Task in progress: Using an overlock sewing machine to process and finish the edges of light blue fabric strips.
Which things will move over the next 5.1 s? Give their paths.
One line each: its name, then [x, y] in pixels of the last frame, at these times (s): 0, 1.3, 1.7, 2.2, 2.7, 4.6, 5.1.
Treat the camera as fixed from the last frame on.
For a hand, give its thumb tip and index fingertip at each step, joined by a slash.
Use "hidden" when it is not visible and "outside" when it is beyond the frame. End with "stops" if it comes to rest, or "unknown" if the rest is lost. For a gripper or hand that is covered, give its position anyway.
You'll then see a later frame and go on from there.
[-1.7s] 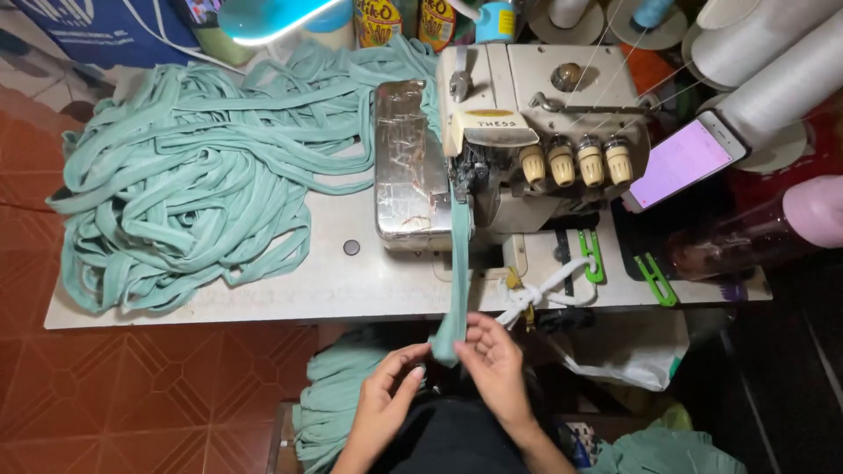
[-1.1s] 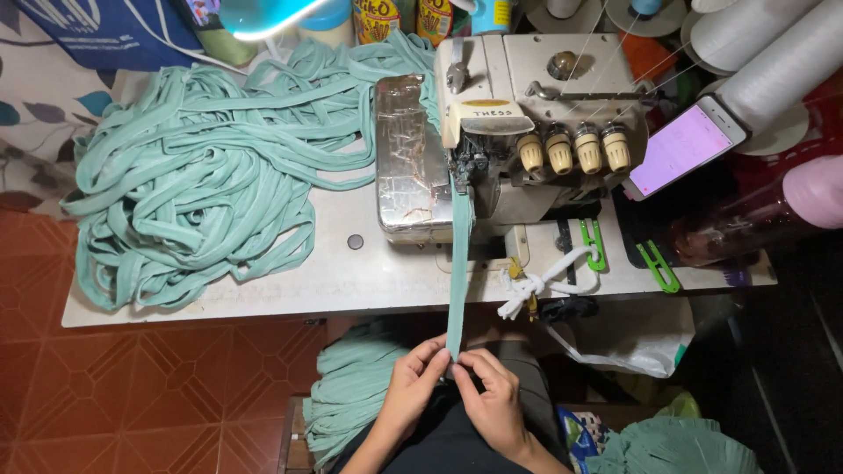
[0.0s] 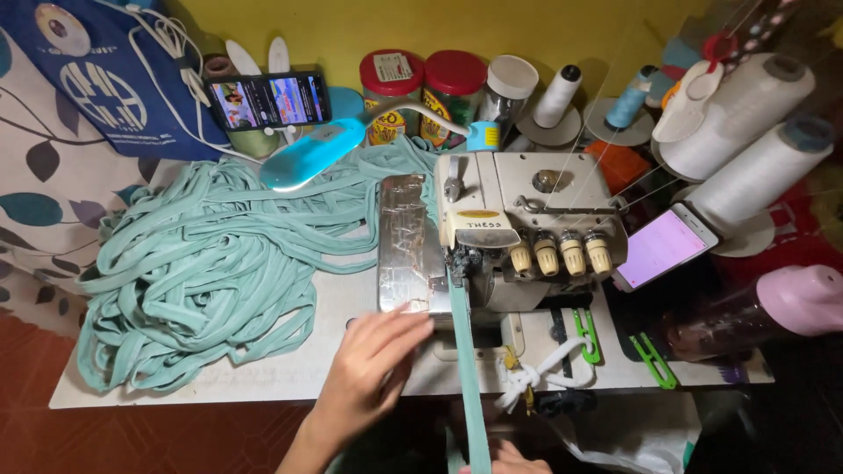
light blue fabric strip: [468, 369] [458, 320] [457, 341] [457, 382] [452, 394] [464, 385] [456, 358]
left hand: [411, 352]/[431, 327] [435, 330]/[450, 303] [437, 364]/[438, 328] outside/[450, 455] outside [409, 334]/[453, 313] [417, 336]/[451, 314]
right hand: outside/[458, 472] [450, 342]/[449, 345] [449, 385]/[460, 365] outside outside outside [452, 432]/[447, 413]

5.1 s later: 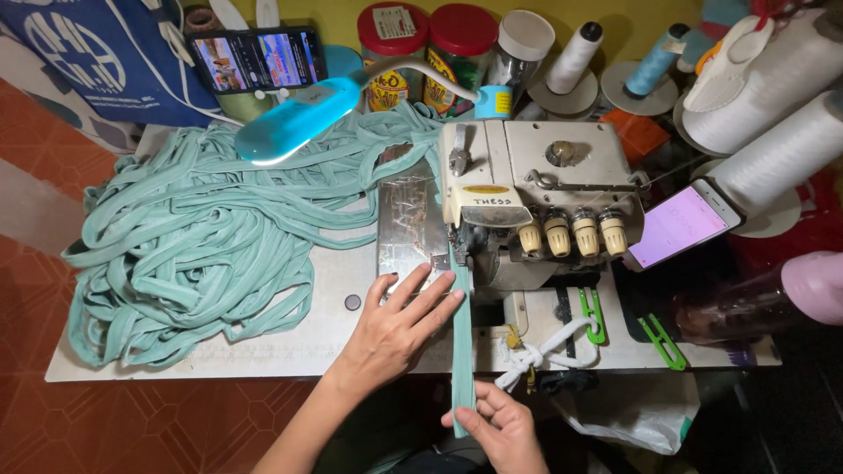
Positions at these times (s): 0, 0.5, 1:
light blue fabric strip: [462, 336] [461, 309] [461, 278]
right hand: [456, 409]/[451, 389] [458, 335]/[450, 345] [466, 286]/[458, 324]

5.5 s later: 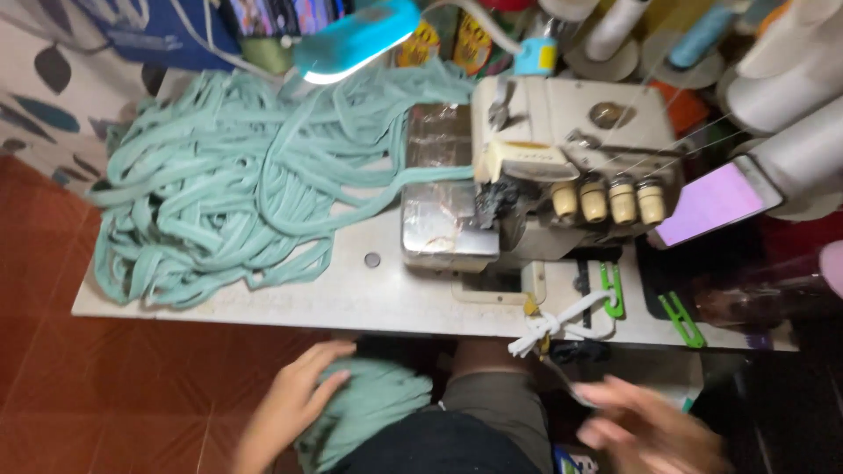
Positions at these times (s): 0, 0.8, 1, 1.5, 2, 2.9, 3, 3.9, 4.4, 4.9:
light blue fabric strip: hidden [352, 397] [332, 405] [330, 337] [499, 312] [478, 262] [470, 267] [467, 370] [481, 282] [483, 281]
left hand: [343, 389]/[351, 364] [361, 402]/[356, 402] [290, 419]/[283, 420] [232, 312]/[232, 298] [515, 294]/[513, 297] [480, 227]/[501, 208] [458, 209]/[478, 188] [442, 362]/[440, 353] [437, 214]/[456, 199] [423, 259]/[424, 242]
right hand: [560, 400]/[563, 369] [368, 410]/[360, 394] [384, 400]/[384, 402] [463, 372]/[453, 372] [547, 303]/[484, 264] [466, 293]/[460, 278] [471, 312]/[461, 295] [497, 378]/[473, 355] [508, 330]/[503, 305] [522, 332]/[531, 330]

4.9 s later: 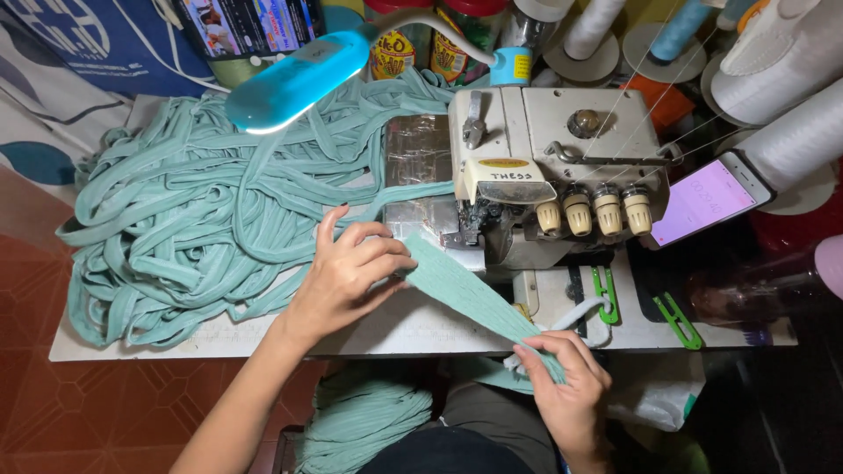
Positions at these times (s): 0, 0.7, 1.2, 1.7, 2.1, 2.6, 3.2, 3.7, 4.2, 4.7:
light blue fabric strip: [474, 298] [481, 310] [455, 327] [474, 326] [476, 318] [470, 284] [470, 309] [469, 341] [462, 339] [489, 378]
left hand: [411, 279]/[411, 263] [421, 250]/[418, 248] [420, 299]/[439, 260] [457, 288]/[474, 247] [447, 296]/[466, 249] [453, 306]/[474, 260] [448, 360]/[461, 320] [454, 437]/[456, 407] [459, 447]/[456, 418] [435, 303]/[456, 281]
right hand: [518, 347]/[527, 344] [527, 352]/[534, 362] [469, 393]/[464, 382] [473, 387]/[462, 389] [480, 377]/[467, 379] [470, 297]/[459, 304] [466, 370]/[470, 351] [454, 453]/[473, 466] [454, 458]/[466, 452] outside

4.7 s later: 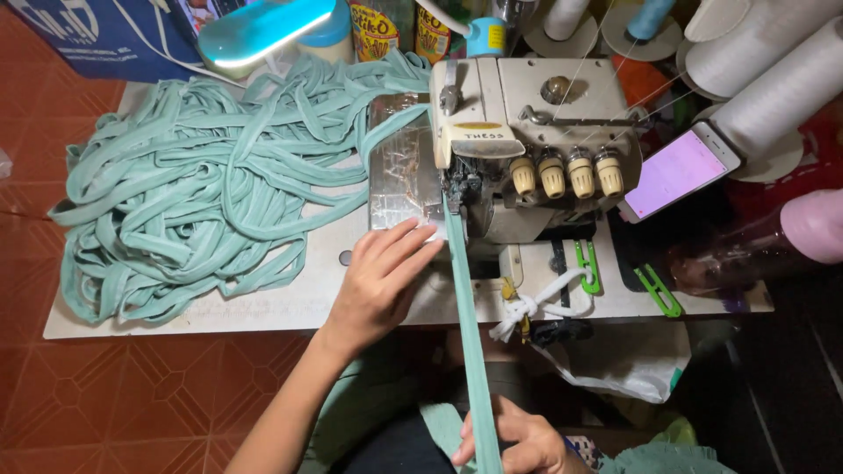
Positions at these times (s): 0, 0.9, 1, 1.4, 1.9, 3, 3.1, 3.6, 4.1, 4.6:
light blue fabric strip: [469, 336] [456, 300] [455, 293] [449, 266] [453, 265] [452, 333] [452, 331] [465, 333] [463, 317] [454, 282]
left hand: [416, 267]/[436, 243] [420, 258]/[460, 237] [424, 259]/[458, 237] [422, 257]/[445, 229] [425, 270]/[445, 239] [448, 429]/[446, 391] [446, 428]/[442, 390] [427, 364]/[437, 341] [435, 267]/[452, 249] [432, 268]/[450, 252]
right hand: outside [454, 366]/[445, 371] [452, 348]/[443, 351] [443, 285]/[453, 289] [448, 279]/[462, 260] [450, 438]/[458, 448] [451, 434]/[461, 424] [469, 445]/[464, 451] [464, 392]/[458, 406] [449, 307]/[442, 314]

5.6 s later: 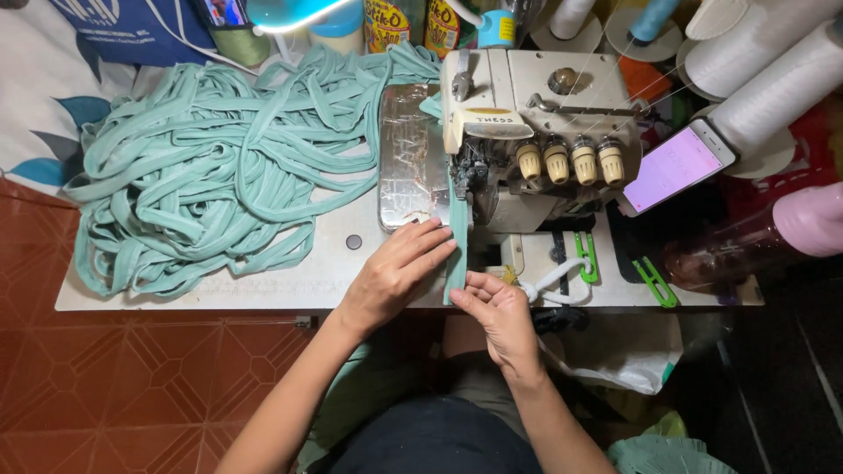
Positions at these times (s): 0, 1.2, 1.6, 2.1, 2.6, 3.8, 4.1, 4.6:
light blue fabric strip: [457, 250] [461, 213] [431, 103] [427, 105] [363, 129] [396, 142] stops
light blue fabric strip: hidden hidden hidden hidden hidden hidden [334, 354] [292, 366]
left hand: [436, 259]/[457, 245] [435, 231]/[454, 222] [455, 235]/[476, 197] [393, 132]/[411, 92] [176, 119]/[150, 97] [333, 338]/[320, 354] [328, 350]/[325, 345] [207, 394]/[200, 392]
right hand: [450, 292]/[454, 274] [463, 223]/[462, 241] [490, 205]/[483, 242] [438, 317]/[446, 352] [442, 339]/[449, 372] [356, 345]/[356, 327] [346, 352]/[341, 345] [391, 336]/[395, 333]

